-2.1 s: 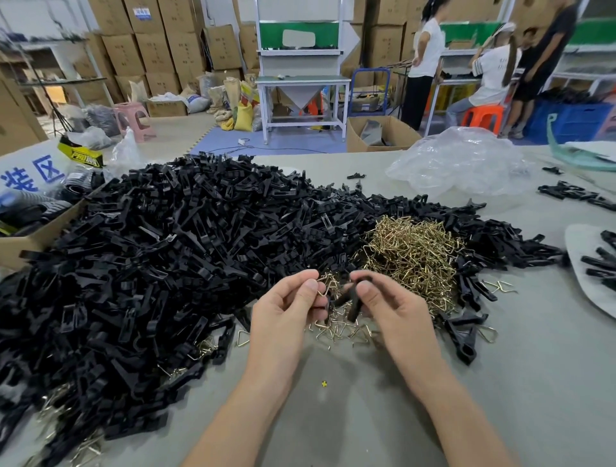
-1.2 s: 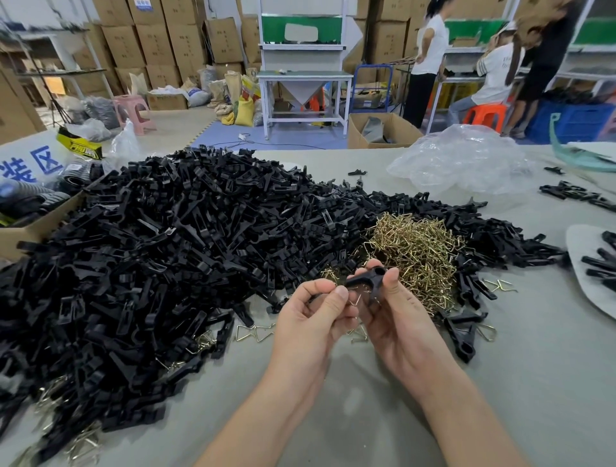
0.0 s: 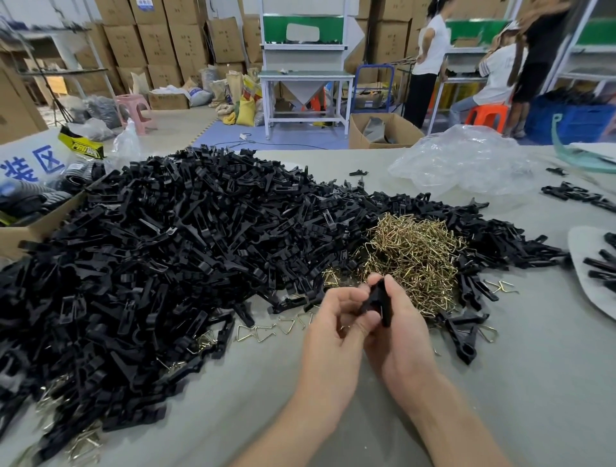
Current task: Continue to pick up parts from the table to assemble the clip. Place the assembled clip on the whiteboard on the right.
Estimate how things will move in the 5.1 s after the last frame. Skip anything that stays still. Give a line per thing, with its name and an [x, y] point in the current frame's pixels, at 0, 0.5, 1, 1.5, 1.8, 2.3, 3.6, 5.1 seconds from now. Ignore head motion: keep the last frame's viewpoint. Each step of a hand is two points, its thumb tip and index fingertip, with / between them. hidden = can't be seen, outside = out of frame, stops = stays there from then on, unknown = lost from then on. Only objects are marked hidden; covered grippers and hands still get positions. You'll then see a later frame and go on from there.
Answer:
black plastic clip: [378, 300] [368, 304] [348, 284] [352, 286] [449, 263] outside stops
brass wire spring: [372, 312] [361, 302] [350, 292] hidden hidden hidden hidden hidden
left hand: [372, 316]/[370, 297] [360, 315]/[378, 304] [346, 287]/[356, 277] [372, 304]/[370, 294] [512, 278]/[504, 266] [564, 279]/[548, 255] [338, 301]/[346, 281] [331, 269]/[331, 259]
right hand: [381, 274]/[366, 281] [372, 287]/[362, 292] [361, 280]/[345, 267] [378, 282]/[373, 266] [518, 266]/[523, 249] [580, 303]/[599, 276] [407, 302]/[396, 291] [417, 296]/[402, 285]

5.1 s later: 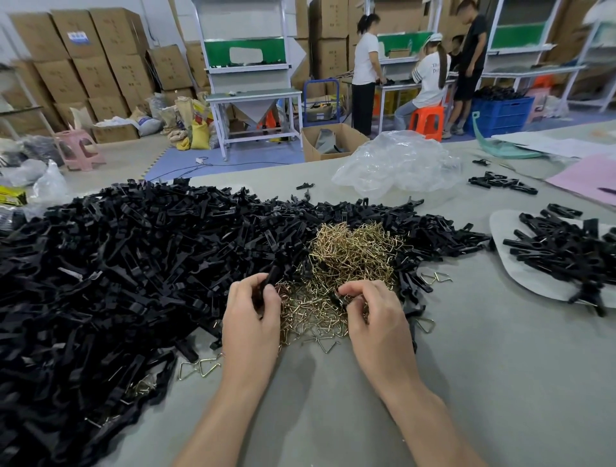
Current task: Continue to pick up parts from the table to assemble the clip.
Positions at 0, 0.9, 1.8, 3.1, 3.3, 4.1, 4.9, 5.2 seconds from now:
black plastic clip half: [269, 282] [207, 288] [249, 302] [280, 315] [281, 308] [278, 315] stops
black plastic clip half: hidden [278, 248] [314, 294] [292, 323] stops
left hand: [269, 287]/[268, 277] [207, 294]/[217, 283] [250, 306]/[248, 279] [269, 317]/[277, 309] [273, 322]/[277, 304] [273, 321]/[282, 310] [277, 326]/[286, 308] [277, 327]/[287, 309]
right hand: [355, 299]/[339, 291] [279, 246]/[279, 239] [308, 300]/[303, 283] [293, 325]/[285, 326] [292, 325]/[283, 327] [290, 326]/[280, 327] [294, 317]/[281, 323] [295, 317]/[283, 320]

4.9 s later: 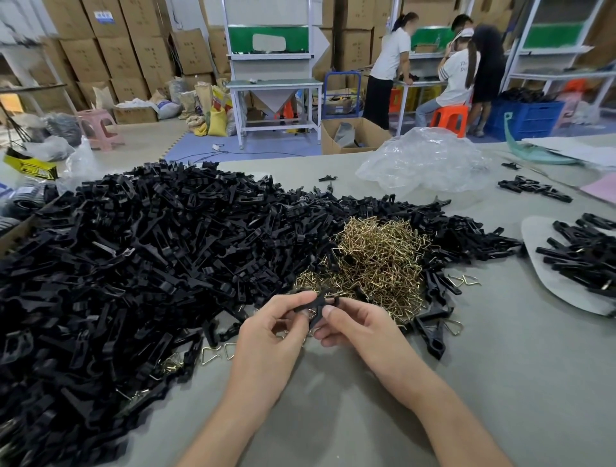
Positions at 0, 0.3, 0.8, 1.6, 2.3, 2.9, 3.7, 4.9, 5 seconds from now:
black plastic clip half: [311, 304] [312, 304] [312, 303] [318, 303] [413, 265] [382, 272] [354, 282] [327, 288] [327, 288]
black plastic clip half: [320, 313] [320, 313] [322, 311] [328, 306] [422, 271] [395, 277] [366, 287] [332, 298] [332, 298]
brass wire spring: hidden hidden hidden hidden hidden [289, 315] hidden [318, 299] [318, 299]
left hand: [306, 315]/[319, 298] [306, 316]/[319, 299] [323, 326]/[320, 297] [330, 321]/[327, 293] [358, 288]/[348, 276] [306, 303]/[311, 302] [300, 299]/[310, 296] [313, 298]/[317, 305] [313, 298]/[316, 306]
right hand: [323, 308]/[310, 313] [325, 308]/[312, 310] [326, 307]/[313, 301] [331, 298]/[317, 289] [427, 265]/[411, 254] [400, 269]/[381, 258] [371, 275]/[353, 269] [341, 294]/[331, 277] [339, 296]/[331, 278]

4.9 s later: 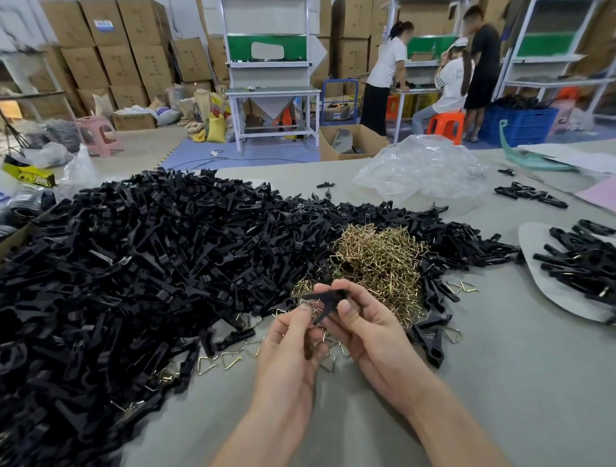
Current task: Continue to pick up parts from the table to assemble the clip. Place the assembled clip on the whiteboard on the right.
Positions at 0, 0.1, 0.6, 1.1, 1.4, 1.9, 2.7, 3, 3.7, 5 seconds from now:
black plastic clip half: [322, 297] [322, 297] [319, 298] [336, 309] [353, 317] [350, 320] [333, 307] [333, 308] [333, 306] outside
black plastic clip half: [328, 306] [328, 306] [326, 307] [347, 313] [366, 321] [361, 320] [344, 309] [345, 310] [344, 309] outside
brass wire spring: [314, 307] [314, 307] [313, 304] [341, 318] [357, 325] [349, 318] [337, 309] [338, 310] [336, 308] hidden
left hand: [309, 307]/[313, 313] [309, 307]/[312, 315] [314, 304]/[319, 309] [344, 326]/[331, 317] [358, 332]/[356, 305] [340, 332]/[360, 300] [333, 310]/[351, 298] [337, 313]/[343, 292] [337, 310]/[343, 292] [449, 289]/[435, 259]
right hand: [337, 303]/[327, 285] [335, 304]/[326, 286] [334, 304]/[323, 288] [351, 293]/[332, 288] [354, 293]/[346, 301] [357, 299]/[349, 300] [350, 292]/[327, 281] [347, 293]/[327, 282] [350, 292]/[332, 280] [499, 286]/[504, 257]

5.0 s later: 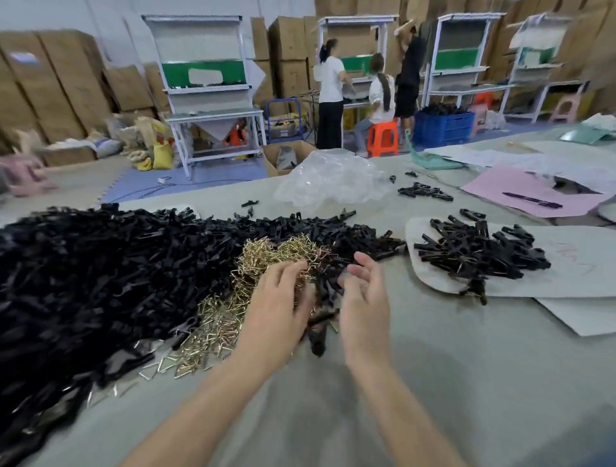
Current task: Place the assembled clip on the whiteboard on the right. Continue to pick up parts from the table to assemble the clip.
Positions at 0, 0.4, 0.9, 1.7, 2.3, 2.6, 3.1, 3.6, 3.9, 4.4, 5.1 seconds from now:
black plastic clip half: hidden hidden hidden hidden hidden hidden hidden hidden hidden [99, 319] [158, 313]
black plastic clip half: hidden hidden hidden hidden hidden hidden hidden hidden hidden [139, 346] [192, 311]
left hand: [312, 286]/[305, 262] [157, 351]/[145, 327] [150, 337]/[152, 321] [160, 328]/[166, 312] [122, 313]/[131, 296] [104, 314]/[115, 299] [130, 340]/[136, 323] [130, 334]/[145, 319] [139, 342]/[154, 324] [102, 317]/[96, 316] [168, 321]/[166, 302]
right hand: [351, 277]/[353, 251] [200, 328]/[193, 303] [192, 327]/[184, 309] [197, 320]/[184, 303] [147, 335]/[142, 310] [162, 340]/[155, 324] [193, 348]/[156, 328] [199, 320]/[173, 303] [181, 328]/[171, 315] [135, 347]/[144, 333] [199, 307]/[187, 307]

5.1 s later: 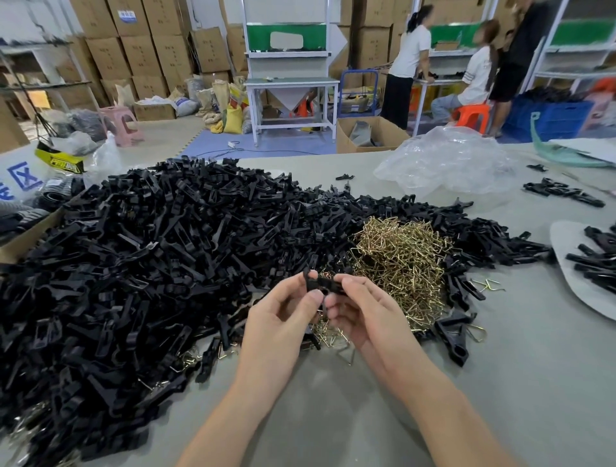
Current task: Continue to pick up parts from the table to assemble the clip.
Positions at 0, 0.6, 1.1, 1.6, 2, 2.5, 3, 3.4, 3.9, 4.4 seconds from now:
black plastic clip half: [313, 283] [314, 286] [318, 286] [321, 291] [326, 288] [387, 260] [389, 260] [356, 276] [352, 277] [350, 279]
black plastic clip half: [333, 286] [328, 290] [330, 292] [327, 298] [332, 297] [400, 267] [401, 266] [366, 282] stops
left hand: [320, 293]/[323, 273] [317, 293]/[314, 281] [315, 294]/[319, 283] [313, 298]/[320, 282] [313, 299]/[318, 270] [373, 297]/[364, 283] [335, 298]/[341, 276] [322, 291]/[326, 287] [316, 303]/[327, 290] [326, 292]/[330, 271]
right hand: [341, 283]/[329, 281] [330, 290]/[318, 274] [330, 291]/[321, 274] [328, 297]/[319, 276] [335, 292]/[326, 273] [408, 263]/[394, 250] [406, 264]/[396, 252] [369, 275]/[355, 265] [367, 279]/[351, 269] [367, 278]/[349, 270]

